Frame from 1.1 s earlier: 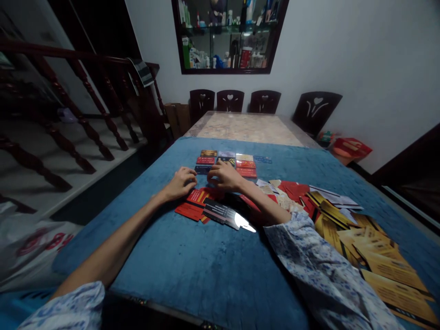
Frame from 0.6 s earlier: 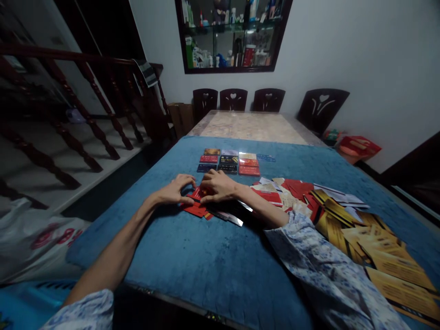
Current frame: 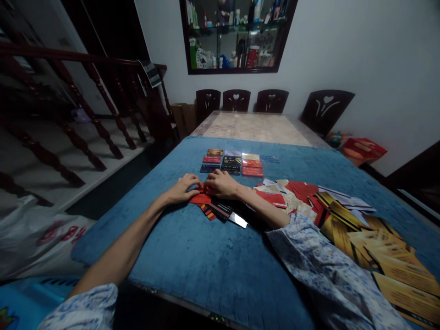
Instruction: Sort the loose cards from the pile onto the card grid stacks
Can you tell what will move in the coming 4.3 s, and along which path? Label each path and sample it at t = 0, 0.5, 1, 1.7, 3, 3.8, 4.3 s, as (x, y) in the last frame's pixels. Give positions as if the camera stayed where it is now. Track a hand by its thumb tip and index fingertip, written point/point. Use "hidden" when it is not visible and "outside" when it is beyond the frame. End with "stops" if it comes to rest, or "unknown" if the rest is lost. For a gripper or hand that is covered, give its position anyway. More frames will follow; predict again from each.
red card: (201, 199) (202, 195) (200, 195) (202, 193) (201, 191) (199, 190) (198, 182)
left hand: (199, 192)/(201, 190) (200, 202)/(202, 190) (197, 200)/(203, 191) (198, 203)/(193, 192) (192, 196)/(204, 189) (192, 190)/(196, 192) (189, 183)/(198, 178)
right hand: (206, 193)/(205, 190) (207, 187)/(207, 189) (206, 199)/(206, 189) (211, 189)/(210, 184) (199, 202)/(204, 192) (204, 191)/(205, 191) (211, 180)/(205, 177)

